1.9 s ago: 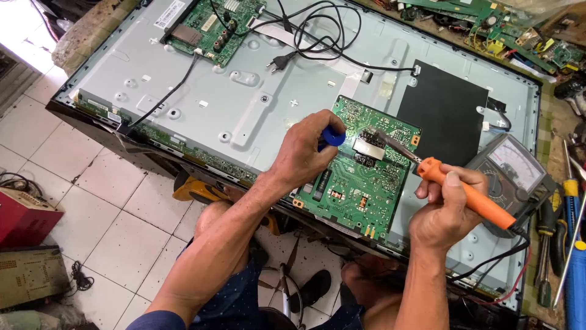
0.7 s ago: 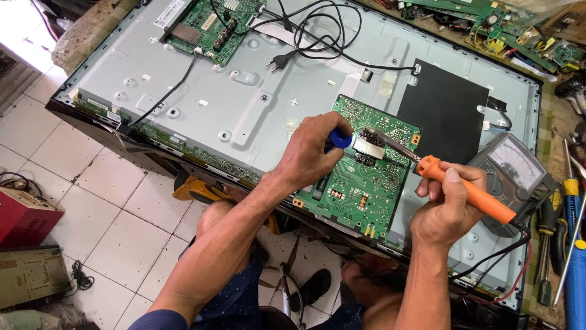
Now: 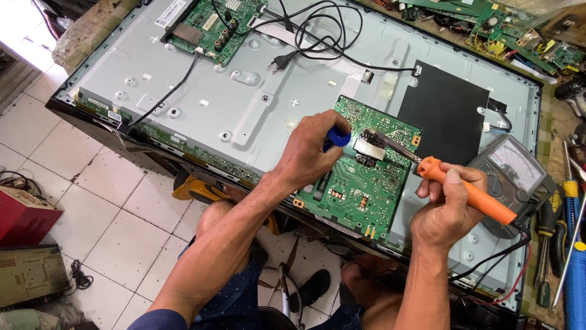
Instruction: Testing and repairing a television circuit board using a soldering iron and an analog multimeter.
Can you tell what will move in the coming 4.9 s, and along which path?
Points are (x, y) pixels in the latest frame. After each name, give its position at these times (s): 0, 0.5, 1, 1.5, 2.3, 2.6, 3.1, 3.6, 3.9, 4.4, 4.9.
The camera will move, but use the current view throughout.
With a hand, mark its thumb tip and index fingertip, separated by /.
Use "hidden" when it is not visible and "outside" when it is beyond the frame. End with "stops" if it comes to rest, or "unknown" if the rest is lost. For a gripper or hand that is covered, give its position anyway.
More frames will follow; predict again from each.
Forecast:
orange-handled soldering iron: (440, 173) (475, 176) (440, 166) (459, 166) (506, 170) (503, 173) (496, 173) (497, 174) (499, 173) (495, 172) (510, 179)
blue solder wire spool: (337, 138) (303, 104) (295, 110) (290, 108) stops
green and yellow power supply circuit board: (361, 169) (361, 169) (361, 169) (367, 165) (396, 136) (396, 137) (396, 134) (400, 134) (404, 135) (397, 138) (390, 149)
left hand: (341, 145)/(345, 132) (311, 111)/(306, 82) (312, 117)/(305, 86) (327, 151)/(325, 138) (330, 127)/(332, 112) (331, 125)/(331, 110) (328, 124)/(328, 110) (337, 130)/(333, 113) (341, 135)/(337, 119) (337, 135)/(334, 120) (335, 131)/(333, 122)
right hand: (451, 175)/(446, 175) (471, 187)/(486, 172) (402, 176)/(427, 159) (412, 176)/(446, 161) (440, 166)/(493, 163) (438, 169)/(492, 165) (435, 172)/(486, 167) (437, 176)/(485, 167) (442, 176)/(492, 166) (440, 176)/(494, 167) (444, 186)/(510, 177)

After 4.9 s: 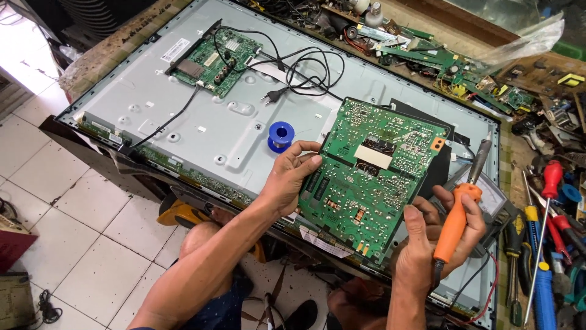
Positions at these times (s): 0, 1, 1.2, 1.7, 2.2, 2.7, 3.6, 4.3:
orange-handled soldering iron: (465, 200) (436, 196) (436, 196) (437, 195) (430, 193) (423, 199) (393, 209) (393, 209)
blue solder wire spool: (281, 137) (281, 137) (281, 137) (281, 137) (281, 137) (281, 137) (285, 134) (315, 157)
green and yellow power supply circuit board: (368, 174) (351, 184) (350, 184) (351, 184) (347, 188) (343, 191) stops
left hand: (320, 158)/(319, 150) (315, 169)/(313, 161) (316, 170)/(313, 163) (314, 172)/(312, 160) (313, 184)/(306, 171) (307, 160)/(296, 161) (290, 141)/(282, 117) (317, 167)/(318, 139)
right hand: (413, 207)/(465, 199) (396, 200)/(432, 188) (395, 200)/(431, 188) (394, 199)/(434, 187) (389, 199)/(424, 184) (409, 206)/(419, 198) (396, 212)/(394, 209) (396, 212)/(395, 208)

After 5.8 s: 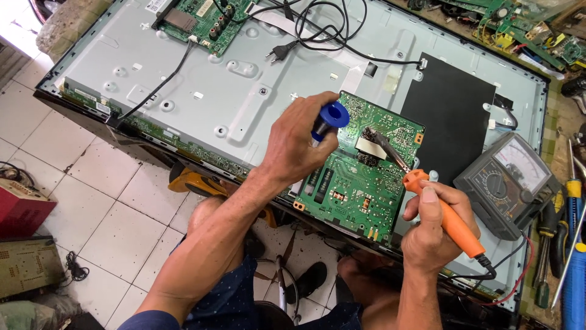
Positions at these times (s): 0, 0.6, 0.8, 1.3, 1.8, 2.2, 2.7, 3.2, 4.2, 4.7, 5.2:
orange-handled soldering iron: (422, 188) (436, 192) (460, 196) (474, 180) (451, 172) (449, 170) (482, 172) (496, 177) (520, 179) outside outside
blue solder wire spool: (330, 120) (319, 112) (304, 101) (299, 100) stops
green and yellow power supply circuit board: (361, 165) (361, 165) (361, 165) (361, 165) (364, 165) (364, 165) (384, 155) (394, 148) (386, 134) (368, 117) (368, 118)
left hand: (333, 131)/(332, 97) (325, 123)/(320, 91) (311, 110)/(302, 80) (304, 110)/(298, 79) (331, 149)/(316, 137) (329, 154)/(319, 139) (336, 137)/(332, 122) (330, 129)/(333, 116) (329, 123)/(325, 102) (322, 112)/(314, 94) (321, 112)/(313, 94)
right hand: (428, 192)/(424, 188) (443, 201)/(439, 193) (468, 211)/(465, 202) (450, 185)/(460, 175) (417, 183)/(441, 166) (411, 182)/(438, 165) (431, 176)/(475, 166) (439, 179)/(492, 173) (479, 187)/(518, 179) outside outside

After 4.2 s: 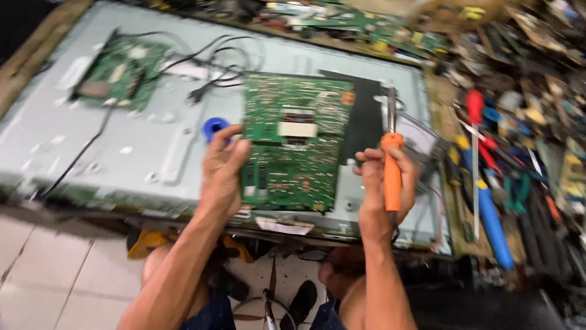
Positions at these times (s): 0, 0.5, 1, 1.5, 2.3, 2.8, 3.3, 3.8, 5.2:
orange-handled soldering iron: (392, 148) outside (533, 106) hidden hidden hidden hidden hidden hidden
green and yellow power supply circuit board: (294, 141) (277, 131) (279, 132) (291, 126) (319, 123) (317, 126) (314, 128) (319, 125) (319, 126)
left hand: (244, 144)/(238, 128) (234, 135)/(227, 124) (236, 136)/(228, 124) (236, 130)/(235, 114) (260, 149)/(262, 127) (260, 159)/(257, 127) (268, 155)/(267, 128) (281, 139)/(280, 128) (277, 135)/(272, 125)
right hand: (368, 163)/(392, 149) outside/(584, 116) (524, 98)/(502, 111) (347, 148)/(347, 129) (349, 157)/(354, 142) (348, 162)/(354, 147) (350, 161)/(356, 147) stops

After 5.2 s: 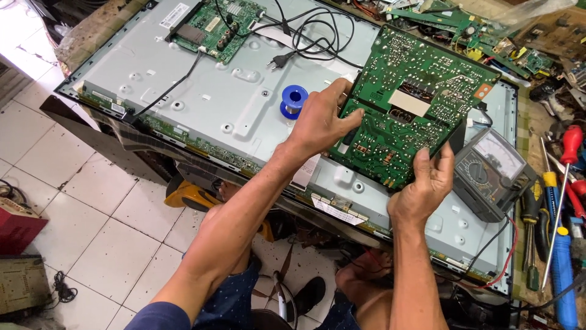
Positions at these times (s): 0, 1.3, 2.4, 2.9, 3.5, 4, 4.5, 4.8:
green and yellow power supply circuit board: (407, 110) (407, 110) (402, 111) (403, 110) (406, 110) (359, 118) (355, 142) (369, 164)
left hand: (359, 110)/(355, 100) (356, 113)/(353, 101) (335, 133)/(341, 115) (339, 134)/(345, 114) (340, 133)/(345, 107) (286, 78)/(345, 83) (318, 96)/(339, 105) (309, 90)/(361, 115)
right hand: (428, 158)/(443, 143) (429, 158)/(443, 144) (425, 159)/(440, 143) (424, 158)/(440, 143) (420, 154)/(442, 138) (403, 158)/(398, 150) (420, 170)/(442, 134) (420, 143)/(421, 136)

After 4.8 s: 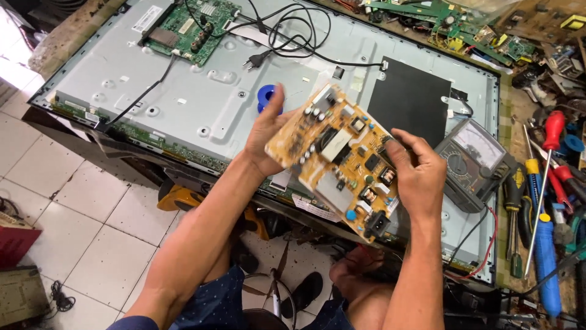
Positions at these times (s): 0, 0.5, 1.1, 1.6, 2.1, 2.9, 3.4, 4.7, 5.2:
green and yellow power supply circuit board: (341, 162) (352, 147) (374, 140) (374, 141) (369, 151) stops
red multimeter probe with lead: (491, 243) (491, 243) (491, 243) (491, 243) (491, 243) (459, 260) (437, 276) (407, 303) (430, 291)
black multimeter probe with lead: (468, 233) (468, 233) (468, 233) (468, 233) (468, 233) (468, 233) (420, 273) (400, 306) (347, 276)
left hand: (275, 92)/(331, 113) (328, 91)/(313, 89) (352, 88)/(345, 81) (362, 98)/(351, 79) (354, 119)/(352, 90) (361, 223)/(376, 224) (390, 315)/(393, 276) (379, 315)/(405, 277) (333, 250)/(346, 248)
right hand: (389, 139)/(392, 131) (389, 178)/(395, 168) (413, 173)/(418, 165) (412, 175)/(416, 165) (397, 183)/(406, 175) (421, 273)/(430, 277) (401, 291)/(406, 288) outside (479, 310)/(463, 273)

